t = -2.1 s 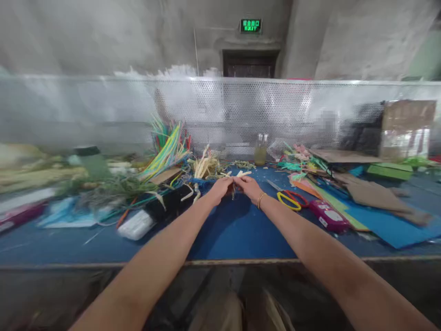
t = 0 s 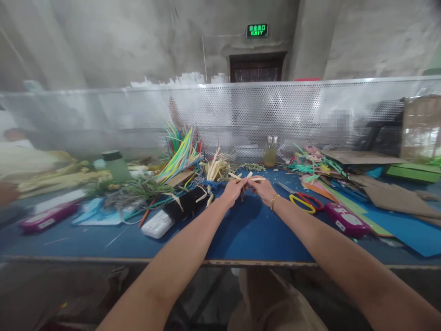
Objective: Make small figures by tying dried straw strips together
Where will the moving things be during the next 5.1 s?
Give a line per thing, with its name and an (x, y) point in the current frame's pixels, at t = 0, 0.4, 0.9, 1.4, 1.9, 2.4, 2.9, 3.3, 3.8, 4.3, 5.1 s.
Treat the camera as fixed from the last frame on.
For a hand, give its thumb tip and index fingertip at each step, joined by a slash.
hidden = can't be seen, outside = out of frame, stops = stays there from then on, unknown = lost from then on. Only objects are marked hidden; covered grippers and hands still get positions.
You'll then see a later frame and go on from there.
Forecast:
right hand: (246, 181)/(248, 182) (247, 178)/(248, 182) (248, 178)/(250, 181) (247, 180)/(248, 181) (246, 179)/(247, 181) (255, 168)/(256, 170) (249, 177)/(250, 180) (249, 178)/(250, 181) (250, 178)/(253, 165) (246, 177)/(244, 181) (250, 180)/(252, 183)

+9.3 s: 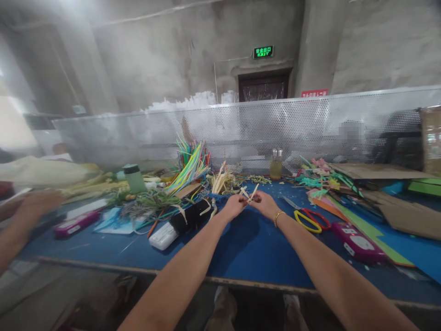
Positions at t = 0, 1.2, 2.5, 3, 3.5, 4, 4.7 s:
knotted dried straw strips: (249, 199) (258, 194) (250, 191) (247, 193) (246, 192) (249, 194) (251, 198)
left hand: (250, 204)/(249, 206) (251, 206)/(250, 206) (254, 198)/(253, 190) (251, 195)/(249, 190) (249, 194)/(248, 190) (252, 196)/(251, 193) (256, 199)/(255, 198)
right hand: (250, 203)/(250, 199) (258, 193)/(259, 191) (252, 194)/(252, 199) (248, 201)/(250, 205) (246, 203)/(249, 209) (255, 191)/(256, 195) (253, 195)/(254, 198)

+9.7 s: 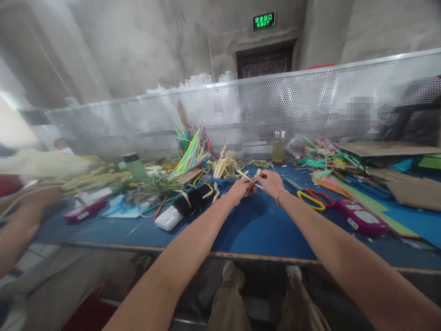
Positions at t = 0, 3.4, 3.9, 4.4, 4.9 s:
knotted dried straw strips: (254, 180) (261, 176) (261, 176) (267, 173) (257, 173)
small tied straw figure: (185, 195) (173, 182) hidden hidden hidden
left hand: (258, 181)/(257, 184) (178, 174)/(175, 176) (225, 209)/(225, 205) (267, 176)/(267, 175) (260, 174)/(260, 174)
right hand: (255, 176)/(258, 182) (267, 173)/(266, 177) (267, 173)/(265, 176) (270, 172)/(266, 175) (262, 172)/(261, 177)

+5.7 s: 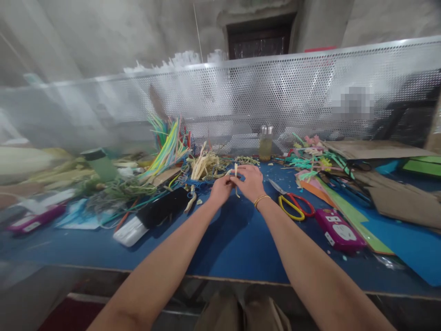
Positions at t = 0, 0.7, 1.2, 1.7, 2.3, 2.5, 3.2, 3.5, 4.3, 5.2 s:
left hand: (235, 183)/(238, 184) (240, 185)/(243, 188) (240, 181)/(242, 180) (240, 178)/(239, 181) (243, 180)/(242, 184) (243, 181)/(242, 185) (236, 180)/(236, 178) (235, 177)/(236, 180) (230, 176)/(232, 179) (233, 179)/(231, 176)
right hand: (233, 176)/(235, 172) (238, 175)/(240, 182) (243, 176)/(241, 179) (239, 178)/(241, 177) (238, 178)/(241, 179) (241, 177)/(242, 179) (239, 181)/(238, 183) (240, 180)/(239, 181) (240, 180)/(241, 184) (236, 179)/(235, 180)

